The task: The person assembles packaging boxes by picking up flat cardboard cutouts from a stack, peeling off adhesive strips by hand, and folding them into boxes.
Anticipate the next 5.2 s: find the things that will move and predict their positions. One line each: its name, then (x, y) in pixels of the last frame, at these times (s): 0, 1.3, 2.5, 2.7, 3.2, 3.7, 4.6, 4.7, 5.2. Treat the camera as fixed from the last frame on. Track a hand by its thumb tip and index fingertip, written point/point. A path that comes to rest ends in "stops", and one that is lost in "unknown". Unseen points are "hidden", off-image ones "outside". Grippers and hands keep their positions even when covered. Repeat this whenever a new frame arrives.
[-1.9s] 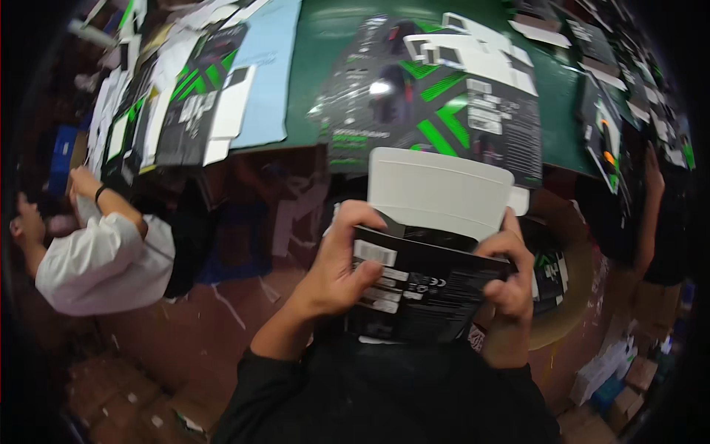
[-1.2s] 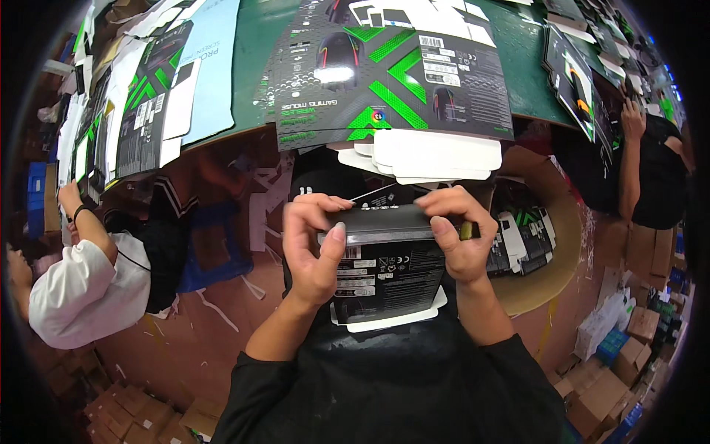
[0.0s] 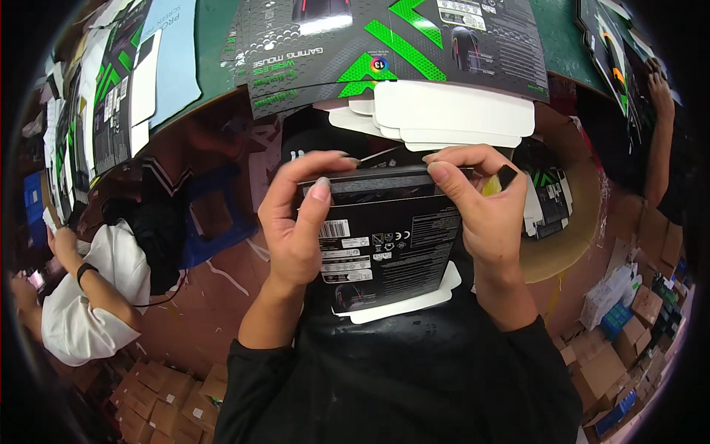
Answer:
black and green gaming mouse box: (386, 239) (439, 246) hidden hidden hidden hidden hidden hidden hidden
black and green gaming mouse box: (399, 44) (399, 44) (399, 44) (400, 34) (394, 14) (458, 18) (427, 162) (388, 120) (268, 130)
small yellow utility knife: (491, 185) (488, 223) (557, 148) (555, 142) (558, 141) (598, 176) hidden hidden outside
left hand: (325, 188)/(344, 166) (357, 249)/(315, 203) outside outside outside unknown
right hand: (433, 165)/(437, 160) (438, 224)/(438, 201) (527, 126)/(529, 114) (520, 117)/(523, 103) (524, 116)/(529, 104) (646, 172)/(652, 144) unknown

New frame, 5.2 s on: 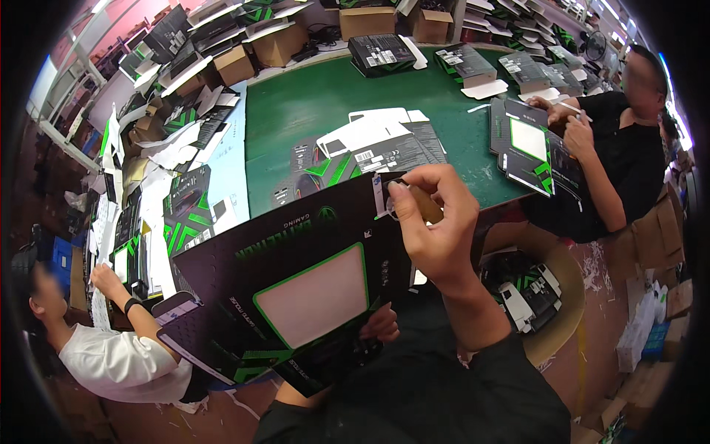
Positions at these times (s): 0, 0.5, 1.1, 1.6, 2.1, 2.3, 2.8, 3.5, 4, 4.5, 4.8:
black and green gaming mouse box: (300, 294) (312, 296) (296, 289) (290, 292) (270, 279) (209, 222) (365, 301) (348, 297) (360, 321) (388, 345) (394, 352)
small yellow utility knife: (426, 204) hidden hidden (443, 265) hidden hidden hidden hidden hidden (437, 319) (435, 321)
white adhesive backing strip: (379, 196) (404, 217) (381, 322) hidden hidden hidden hidden hidden hidden hidden hidden
left hand: (333, 270)/(357, 284) (372, 299)/(376, 324) (366, 308)/(359, 326) (367, 333)/(354, 340) (344, 320)/(342, 327) (290, 274)/(299, 286) (352, 284)/(331, 279) (343, 332)/(333, 306) (340, 331)/(331, 301) (347, 326)/(347, 329) (343, 340)/(342, 322)
right hand: (400, 190)/(411, 186) (415, 202)/(429, 204) (393, 298)/(411, 301) (418, 246)/(431, 246) (392, 286)/(408, 290) (434, 304)/(440, 296) (398, 312)/(419, 278) (419, 301)/(411, 270) (402, 306)/(417, 282) (409, 324)/(411, 318) (416, 324)/(429, 298)

